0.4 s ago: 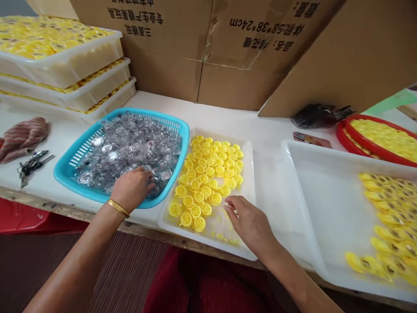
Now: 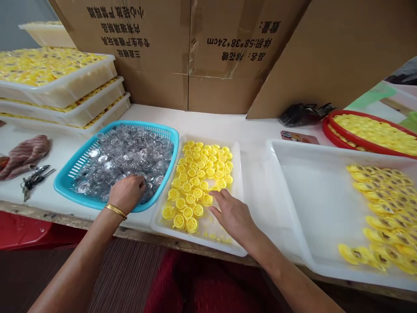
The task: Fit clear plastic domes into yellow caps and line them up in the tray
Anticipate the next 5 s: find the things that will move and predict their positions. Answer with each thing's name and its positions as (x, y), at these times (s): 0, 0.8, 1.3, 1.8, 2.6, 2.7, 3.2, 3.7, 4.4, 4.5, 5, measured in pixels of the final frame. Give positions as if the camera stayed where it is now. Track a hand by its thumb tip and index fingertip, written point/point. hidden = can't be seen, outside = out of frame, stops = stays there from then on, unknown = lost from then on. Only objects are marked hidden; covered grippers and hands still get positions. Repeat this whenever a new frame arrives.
yellow plastic cap: (207, 200) (207, 200) (207, 200) (207, 200) (216, 215) (216, 214) (214, 213) (234, 209) (240, 209) (237, 209) (232, 209)
clear plastic dome: hidden hidden hidden hidden (134, 182) (139, 182) (188, 198) (208, 202) (225, 202) (227, 205) (231, 214)
left hand: (143, 184)/(141, 190) (146, 183)/(142, 187) (146, 182)/(142, 187) (146, 183)/(143, 187) (135, 175)/(135, 180) (138, 172)/(136, 178) (183, 188)/(180, 190) (199, 204)/(201, 205) (223, 205)/(222, 210) (227, 204)/(223, 211) (236, 216)/(228, 213)
right hand: (213, 205)/(209, 194) (211, 226)/(211, 231) (216, 213)/(217, 221) (212, 200)/(207, 196) (219, 214)/(217, 212) (219, 214)/(216, 210) (213, 217)/(215, 210) (233, 213)/(235, 206) (241, 213)/(241, 205) (239, 212)/(239, 204) (234, 214)/(235, 205)

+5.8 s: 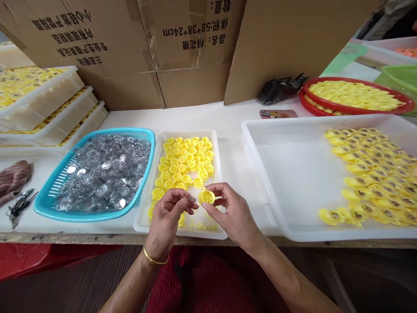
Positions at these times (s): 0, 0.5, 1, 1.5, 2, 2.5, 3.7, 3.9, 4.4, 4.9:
clear plastic dome: (192, 199) (197, 202) (204, 200) (206, 202) (203, 200) (202, 200) (197, 200) (203, 201) (204, 200) (204, 197)
left hand: (188, 197)/(188, 196) (193, 198)/(193, 197) (202, 196)/(199, 201) (202, 202)/(202, 195) (205, 204)/(204, 194) (206, 204)/(202, 198) (202, 205)/(194, 198) (203, 206)/(198, 200) (205, 203)/(201, 199) (205, 202)/(205, 198)

